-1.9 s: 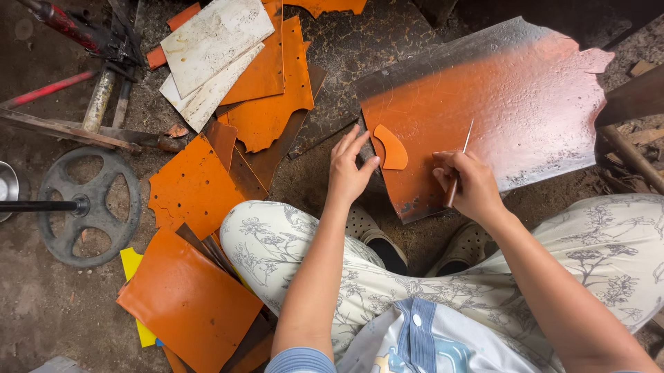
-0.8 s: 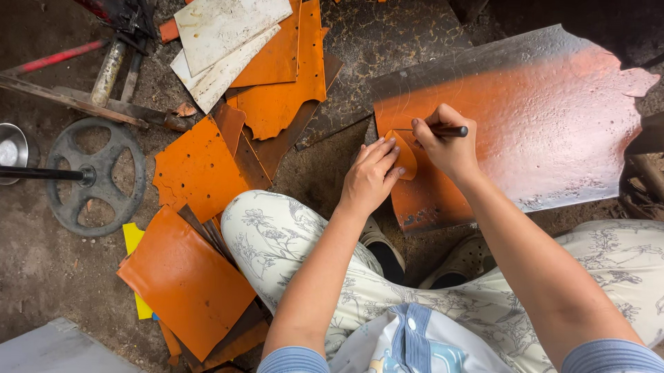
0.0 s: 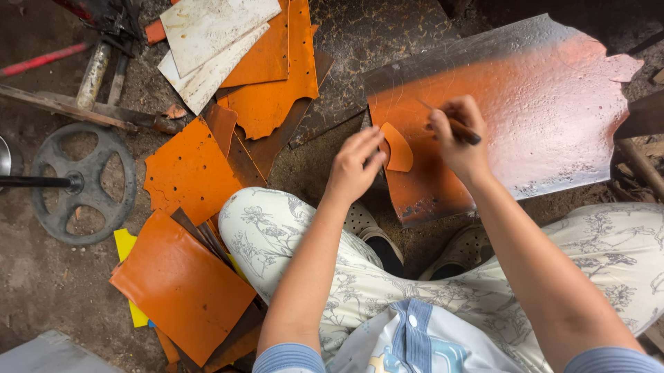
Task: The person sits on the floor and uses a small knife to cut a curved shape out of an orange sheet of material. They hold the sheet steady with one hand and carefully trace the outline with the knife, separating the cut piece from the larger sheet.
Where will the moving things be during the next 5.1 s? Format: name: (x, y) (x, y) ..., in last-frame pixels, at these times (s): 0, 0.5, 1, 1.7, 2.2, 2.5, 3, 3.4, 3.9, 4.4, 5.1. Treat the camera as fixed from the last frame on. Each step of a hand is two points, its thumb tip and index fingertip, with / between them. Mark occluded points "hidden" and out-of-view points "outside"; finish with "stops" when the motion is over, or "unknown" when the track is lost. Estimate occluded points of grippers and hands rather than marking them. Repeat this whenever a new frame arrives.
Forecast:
awl with dark wooden handle: (452, 124) (463, 145) (448, 133) (422, 158) (427, 150) (447, 123) (431, 116) (431, 107) (450, 186) (435, 187) (458, 180)
left hand: (384, 154)/(382, 133) (312, 129)/(312, 129) (373, 144)/(363, 117) (382, 156)/(380, 129) (383, 148)/(373, 120) (394, 157)/(390, 133) (396, 158)/(393, 135) (397, 162)/(393, 137) stops
right hand: (433, 112)/(442, 111) (447, 133)/(454, 131) (427, 127)/(430, 122) (406, 166)/(410, 152) (410, 154)/(418, 141) (443, 108)/(442, 113) (416, 102)/(427, 116) (418, 98)/(431, 108) (443, 164)/(451, 181) (426, 170)/(435, 186) (447, 165)/(458, 180)

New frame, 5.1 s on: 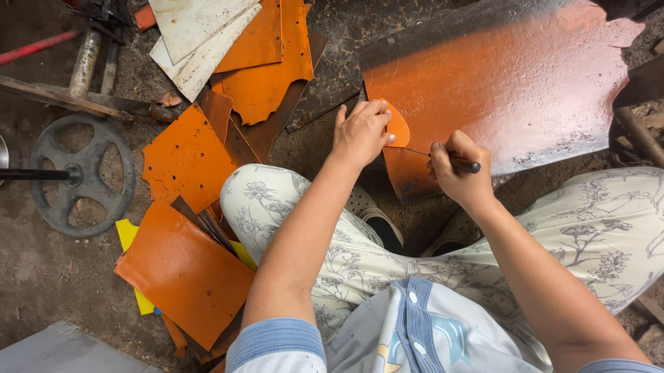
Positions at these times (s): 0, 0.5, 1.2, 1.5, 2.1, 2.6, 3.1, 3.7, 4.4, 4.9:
awl with dark wooden handle: (446, 160) (533, 113) (442, 146) (438, 148) (443, 59) (405, 84) (404, 92) (374, 67) (390, 55) (406, 49)
small curved orange template: (397, 124) (384, 105) (397, 124) (396, 123) (389, 110) (402, 108) (398, 108) stops
left hand: (391, 139)/(389, 118) (413, 128)/(403, 112) (397, 143)/(384, 108) (396, 146)/(383, 113) (412, 141)/(408, 128) (430, 139)/(420, 126) (424, 138)/(415, 120) (421, 133)/(417, 117) (422, 138)/(419, 131) (415, 141)/(412, 132)
right hand: (435, 144)/(447, 159) (534, 91)/(534, 104) (425, 150)/(429, 144) (420, 155)/(428, 138) (420, 48)/(446, 59) (387, 85)/(405, 88) (390, 92)/(406, 92) (357, 72)/(378, 69) (374, 56)/(396, 61) (391, 46)/(410, 53)

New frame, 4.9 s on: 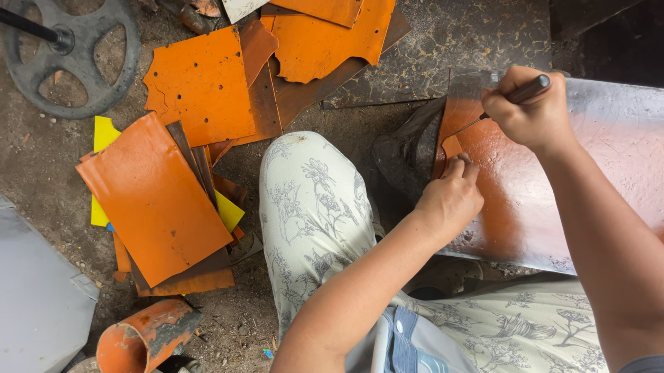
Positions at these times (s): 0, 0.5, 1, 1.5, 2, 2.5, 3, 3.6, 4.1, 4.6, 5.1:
awl with dark wooden handle: (503, 104) (513, 145) (505, 194) (582, 222) (585, 251) (583, 247) (517, 203) (537, 172) (525, 180) (502, 167) (547, 173)
small curved orange template: (454, 151) (449, 152) (447, 154) (446, 172) (438, 177) (472, 174) (482, 181) (487, 178) (490, 175) (475, 161) (478, 171)
large glossy orange sheet with grey edge: (560, 174) (560, 174) (560, 174) (560, 174) (555, 186) (575, 196) (563, 188) (549, 185) stops
left hand: (460, 194)/(460, 183) (452, 190)/(451, 185) (451, 188)/(450, 167) (443, 165)/(457, 143) (430, 152)/(446, 161) (456, 148)/(468, 162) (427, 129)/(430, 111) (435, 131)/(436, 118) (429, 131)/(431, 117) (420, 134)/(421, 120) (440, 142)/(443, 124)
right hand: (489, 93)/(506, 110) (502, 128)/(518, 148) (497, 177)/(512, 201) (581, 208)/(582, 203) (588, 238)/(581, 230) (580, 236)/(578, 227) (476, 200)/(497, 196) (507, 184)/(519, 180) (487, 186)/(503, 176) (465, 175)/(488, 175) (522, 163)/(536, 160)

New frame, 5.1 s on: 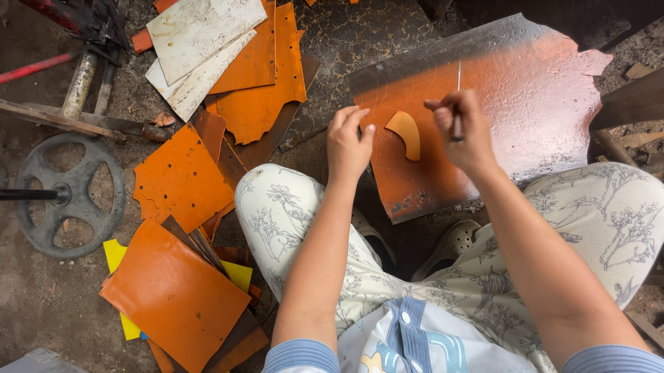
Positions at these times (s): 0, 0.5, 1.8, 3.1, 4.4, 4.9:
awl with dark wooden handle: (458, 109) (459, 110) (440, 99) (443, 172) (482, 84) (426, 83)
small curved orange template: (408, 134) (411, 135) (411, 135) (411, 134) (409, 122) (414, 120)
left hand: (371, 127)/(366, 113) (405, 146)/(401, 126) (409, 150)/(401, 126) (412, 149)/(401, 129) (433, 147)/(426, 129) (439, 151)/(439, 143)
right hand: (434, 110)/(446, 104) (448, 96)/(455, 107) (429, 91)/(442, 100) (432, 155)/(441, 172) (462, 65)/(476, 79) (409, 75)/(426, 84)

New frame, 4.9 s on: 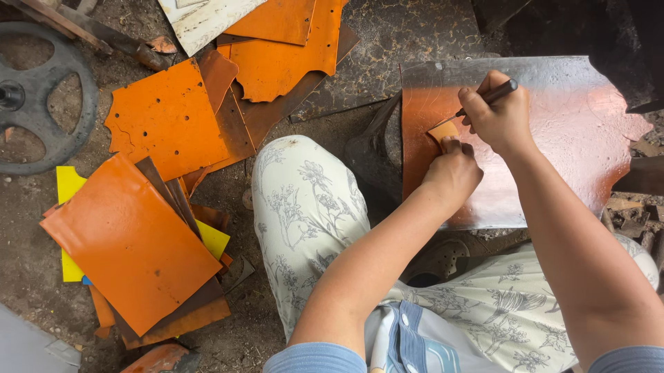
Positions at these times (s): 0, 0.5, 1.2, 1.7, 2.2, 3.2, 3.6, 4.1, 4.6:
awl with dark wooden handle: (479, 103) (497, 89) (473, 132) (472, 137) (524, 198) (477, 171) (476, 175) (481, 199) (453, 127)
small curved orange template: (446, 135) (447, 133) (443, 133) (440, 132) (446, 148) (444, 149) (444, 150) (444, 149) (438, 138)
left hand: (459, 172)/(460, 164) (458, 171)/(458, 164) (459, 174)/(460, 156) (457, 178)/(455, 177) (441, 173)/(448, 146) (439, 174)/(450, 141) (444, 146)/(447, 150) (439, 144)/(448, 145) (404, 179)/(379, 160)
right hand: (464, 89)/(479, 104) (480, 76)/(497, 92) (457, 122)/(479, 134) (458, 131)/(478, 140) (518, 175)/(523, 192) (468, 158)/(488, 175) (467, 161)/(486, 180) (474, 177)/(483, 193) (433, 143)/(452, 126)

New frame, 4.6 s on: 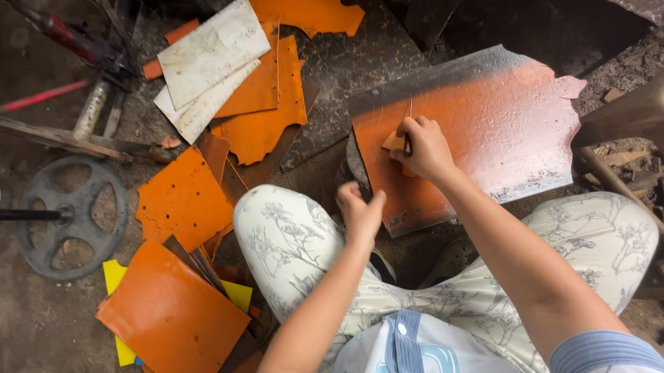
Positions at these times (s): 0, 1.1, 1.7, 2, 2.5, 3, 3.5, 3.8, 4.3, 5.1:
awl with dark wooden handle: (408, 135) (435, 159) (421, 160) (420, 162) (451, 152) (481, 162) (471, 154) (439, 138) (434, 132) (447, 202)
small curved orange template: (399, 148) (422, 157) (405, 152) (404, 154) (407, 156) stops
large glossy orange sheet with grey edge: (465, 137) (448, 148) stops
left hand: (382, 192)/(357, 182) (329, 200)/(325, 190) (324, 197)/(322, 190) (326, 200)/(321, 190) (324, 196)/(318, 186) (411, 180)/(394, 133) (413, 184)/(399, 147) (412, 182)/(399, 149) (407, 175)/(403, 148) (408, 173)/(402, 148)
right hand: (397, 153)/(405, 134) (412, 171)/(426, 161) (410, 176)/(417, 166) (408, 178)/(416, 169) (430, 162)/(441, 157) (462, 164)/(471, 161) (465, 150)/(462, 140) (432, 124)/(435, 134) (423, 118)/(436, 133) (441, 184)/(447, 202)

